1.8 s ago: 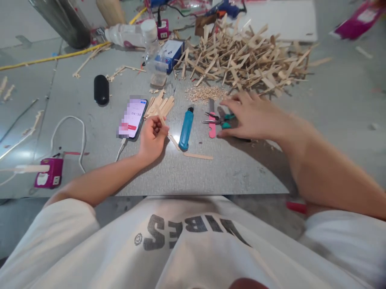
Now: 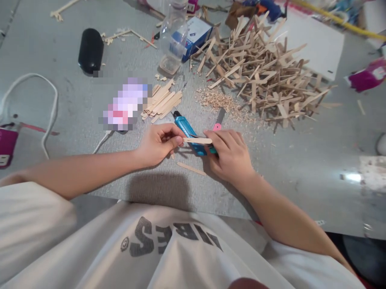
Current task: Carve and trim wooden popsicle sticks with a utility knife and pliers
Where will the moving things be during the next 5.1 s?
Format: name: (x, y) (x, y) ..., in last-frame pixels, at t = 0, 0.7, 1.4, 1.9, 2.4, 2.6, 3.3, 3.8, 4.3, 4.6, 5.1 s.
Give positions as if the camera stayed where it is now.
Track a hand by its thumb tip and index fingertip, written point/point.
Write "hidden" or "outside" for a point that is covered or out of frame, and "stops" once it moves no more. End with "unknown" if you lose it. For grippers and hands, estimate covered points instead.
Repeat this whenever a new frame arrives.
teal-handled needle-nose pliers: (211, 147) (212, 151) (210, 153) (214, 155) (213, 151) (211, 152) (211, 156) (211, 154) (211, 151) (212, 151) (211, 153)
slotted wooden popsicle stick: (192, 140) (191, 150) (193, 152) (195, 151) (196, 152) (194, 156) (195, 155) (195, 159) (196, 155) stops
left hand: (196, 142)/(183, 142) (197, 158)/(180, 157) (183, 156)/(180, 161) (183, 153)/(181, 160) (186, 155)/(182, 160) (184, 158)/(181, 164) (182, 158)/(183, 166) (187, 164)/(184, 169) (185, 157)/(181, 160) (183, 152)/(179, 156) (193, 148)/(182, 151)
right hand: (207, 146)/(202, 133) (206, 150)/(200, 135) (207, 151)/(198, 137) (206, 149)/(206, 146) (209, 145)/(206, 140) (207, 147)/(203, 141) (205, 150)/(205, 149) (202, 149)/(207, 150) (207, 149)/(204, 144) (208, 147)/(205, 139) (204, 152)/(201, 142)

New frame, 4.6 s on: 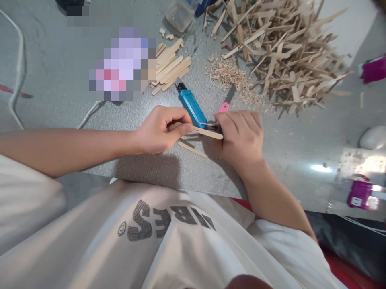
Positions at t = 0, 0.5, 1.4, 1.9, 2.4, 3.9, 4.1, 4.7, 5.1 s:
teal-handled needle-nose pliers: (220, 130) (219, 132) (218, 132) (220, 135) (216, 137) (215, 131) (213, 131) (207, 135) (211, 131)
slotted wooden popsicle stick: (200, 131) (201, 132) (206, 120) (205, 125) (203, 130) (202, 126) (200, 126) (196, 130) (202, 125)
left hand: (189, 129)/(184, 134) (201, 124)/(187, 128) (202, 126)/(189, 132) (211, 127)/(187, 135) (212, 140)/(188, 142) (193, 124)/(194, 123) (194, 128)/(192, 128) (186, 124)/(186, 134) (196, 104)/(181, 116)
right hand: (213, 127)/(211, 118) (208, 132)/(206, 121) (208, 130)/(209, 127) (209, 132)/(210, 129) (206, 135)/(204, 131) (209, 128)/(211, 130) (210, 128)/(211, 131) (204, 134)/(202, 134) (206, 130)/(206, 131)

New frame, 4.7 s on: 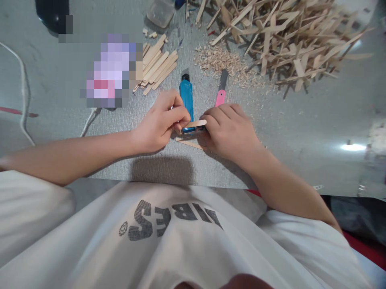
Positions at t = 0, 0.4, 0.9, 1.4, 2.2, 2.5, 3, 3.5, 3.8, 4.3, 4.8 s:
teal-handled needle-nose pliers: (205, 128) (209, 124) (215, 128) (241, 125) (214, 124) (213, 124) (214, 122) (212, 125) (214, 127) (214, 128) (218, 127)
slotted wooden popsicle stick: (190, 124) (193, 118) (196, 124) (196, 125) (192, 134) (192, 132) (194, 132) (195, 136) (196, 139) (196, 135) (196, 132)
left hand: (179, 120)/(182, 130) (181, 98)/(173, 113) (199, 124)/(178, 135) (196, 126)/(176, 136) (177, 126)/(167, 138) (177, 125)/(169, 138) (182, 126)/(171, 138) (188, 138)/(172, 146) (196, 140)/(170, 146) (196, 137)/(170, 144) (197, 135)/(171, 143)
right hand: (202, 127)/(201, 128) (204, 123)/(204, 124) (204, 121)/(202, 120) (222, 123)/(215, 126) (204, 131)/(207, 122) (203, 133)/(206, 121) (203, 131)/(204, 120) (201, 134)/(205, 123) (202, 135)/(206, 124) (205, 138)/(206, 130) (208, 137)/(210, 127)

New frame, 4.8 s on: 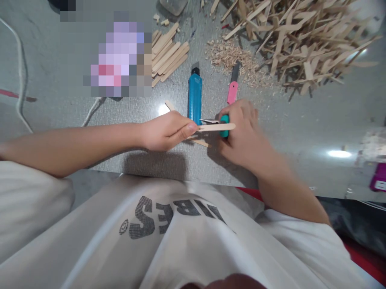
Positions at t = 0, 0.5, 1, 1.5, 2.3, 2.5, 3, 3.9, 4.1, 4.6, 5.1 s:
teal-handled needle-nose pliers: (224, 124) (227, 121) (221, 134) (222, 137) (221, 136) (226, 123) (223, 119) (225, 118) (226, 120) (224, 123) (219, 127)
slotted wooden popsicle stick: (207, 128) (210, 112) (204, 132) (209, 132) (211, 110) (209, 99) (206, 97) (207, 103) (208, 107) (205, 119) (202, 117)
left hand: (209, 131)/(177, 138) (211, 107)/(184, 119) (202, 120)/(186, 125) (220, 124)/(186, 124) (221, 112)/(186, 126) (214, 105)/(188, 123) (203, 101)/(189, 117) (206, 102)/(189, 118) (208, 110)/(188, 123) (210, 123)/(183, 131) (207, 126)/(185, 133)
right hand: (213, 134)/(216, 124) (222, 129)/(223, 115) (214, 146)/(217, 138) (209, 148)/(213, 143) (213, 147)/(217, 143) (218, 135)/(224, 130) (218, 130)/(217, 122) (220, 129)/(224, 120) (219, 129)/(226, 120) (216, 130)/(215, 120) (211, 136)/(215, 130)

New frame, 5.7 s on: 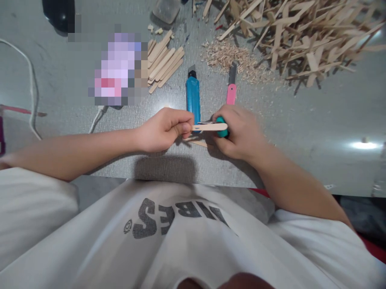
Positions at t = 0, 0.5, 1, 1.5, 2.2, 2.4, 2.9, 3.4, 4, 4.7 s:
teal-handled needle-nose pliers: (221, 128) (223, 130) (231, 120) (237, 130) (229, 121) (226, 120) (223, 116) (221, 121) (222, 121) (221, 129)
slotted wooden popsicle stick: (201, 127) (202, 124) (203, 130) (194, 143) (205, 121) (199, 113) (190, 113) (186, 115) (188, 113) (187, 127)
left hand: (198, 131)/(180, 139) (206, 131)/(183, 141) (189, 123)/(194, 130) (189, 141)/(184, 140) (203, 129)/(190, 139) (216, 129)/(191, 137) (207, 119)/(188, 128) (197, 127)/(183, 129) (208, 121)/(187, 126) (212, 142)/(187, 142)
right hand: (212, 134)/(211, 129) (214, 136)/(215, 131) (216, 125)/(223, 115) (218, 132)/(230, 119) (218, 124)/(217, 116) (213, 122)/(215, 116) (204, 125)/(222, 105) (199, 126)/(216, 116) (201, 126)/(221, 117) (197, 134)/(217, 130)

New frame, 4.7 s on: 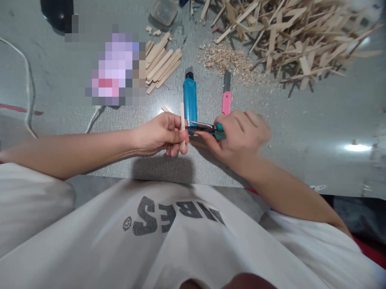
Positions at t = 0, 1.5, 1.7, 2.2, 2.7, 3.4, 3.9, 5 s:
blue utility knife: (191, 100) (191, 100) (191, 100) (191, 100) (191, 100) (189, 99) (176, 107) (176, 107)
teal-handled needle-nose pliers: (217, 130) (215, 131) (214, 130) (211, 136) (213, 138) (216, 125) (226, 129) (211, 123)
slotted wooden popsicle stick: (183, 127) (198, 134) (199, 136) (197, 140) (197, 144) (196, 120) (198, 129) (190, 109)
left hand: (206, 142)/(183, 142) (219, 153)/(192, 152) (212, 157)/(191, 156) (215, 161)/(188, 161) (215, 167)/(188, 164) (210, 148)/(189, 144) (205, 147)/(183, 150) (204, 126)/(186, 139)
right hand: (194, 135)/(214, 130) (192, 144)/(208, 117) (191, 142)/(199, 117) (193, 143)/(195, 112) (196, 148)/(204, 116) (204, 130)/(203, 112) (216, 135)/(211, 127) (197, 131)/(203, 110)

